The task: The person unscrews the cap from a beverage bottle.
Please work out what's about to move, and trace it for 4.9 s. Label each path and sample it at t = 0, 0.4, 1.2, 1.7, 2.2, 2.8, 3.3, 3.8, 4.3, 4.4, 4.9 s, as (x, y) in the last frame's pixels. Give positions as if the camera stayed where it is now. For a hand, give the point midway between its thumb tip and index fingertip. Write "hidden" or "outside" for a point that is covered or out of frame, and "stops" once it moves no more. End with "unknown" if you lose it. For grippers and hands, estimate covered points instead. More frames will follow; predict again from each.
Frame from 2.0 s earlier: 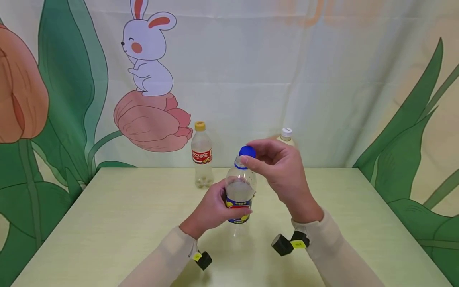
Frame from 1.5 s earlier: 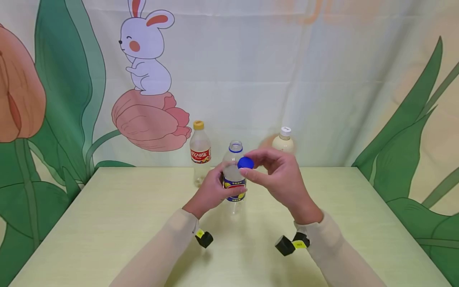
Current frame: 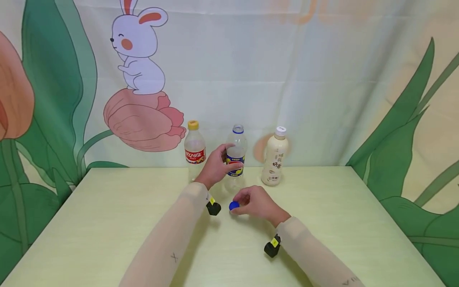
left hand: (233, 153) (232, 153) (233, 153) (233, 155) (230, 154) (223, 157) (226, 169) (244, 178) (256, 169) (256, 167) (261, 162)
right hand: (227, 200) (227, 204) (226, 205) (226, 204) (226, 202) (233, 183) (242, 176) (260, 166) (272, 144) (273, 140) (276, 131)

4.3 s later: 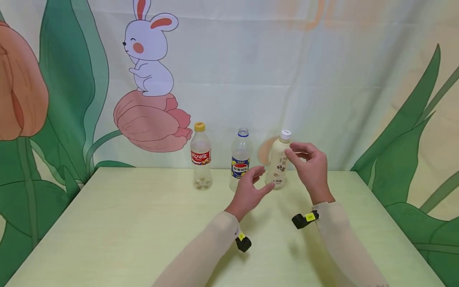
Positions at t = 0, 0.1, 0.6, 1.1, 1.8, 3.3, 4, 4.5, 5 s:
cream milk tea bottle: (280, 161) (280, 161) (280, 161) (279, 161) (279, 161) (257, 191) (247, 206) (245, 210) (244, 210)
white bottle cap: (285, 134) (285, 134) (285, 134) (286, 135) (286, 135) (263, 153) (252, 169) (250, 172) (249, 172)
left hand: (260, 171) (261, 169) (265, 164) (270, 157) (270, 158) (252, 181) (246, 197) (245, 201) (244, 200)
right hand: (277, 147) (278, 143) (280, 134) (276, 134) (273, 133) (250, 152) (239, 167) (237, 170) (237, 171)

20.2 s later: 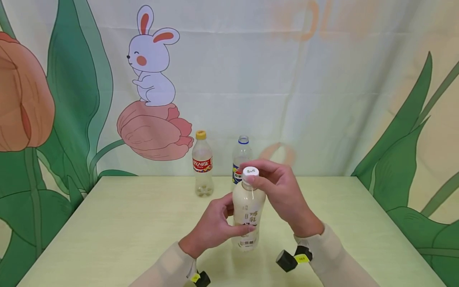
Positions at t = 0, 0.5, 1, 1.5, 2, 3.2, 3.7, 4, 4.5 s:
cream milk tea bottle: (247, 212) (247, 212) (247, 212) (248, 212) (248, 212) (252, 200) (266, 179) (272, 172) (278, 172)
white bottle cap: (250, 173) (251, 173) (251, 172) (251, 172) (252, 172) (270, 170) (272, 191) (273, 199) (278, 208)
left hand: (246, 205) (246, 205) (246, 205) (246, 205) (247, 205) (250, 192) (259, 175) (265, 171) (270, 165)
right hand: (237, 169) (240, 172) (239, 170) (239, 168) (240, 171) (256, 168) (260, 186) (261, 194) (266, 203)

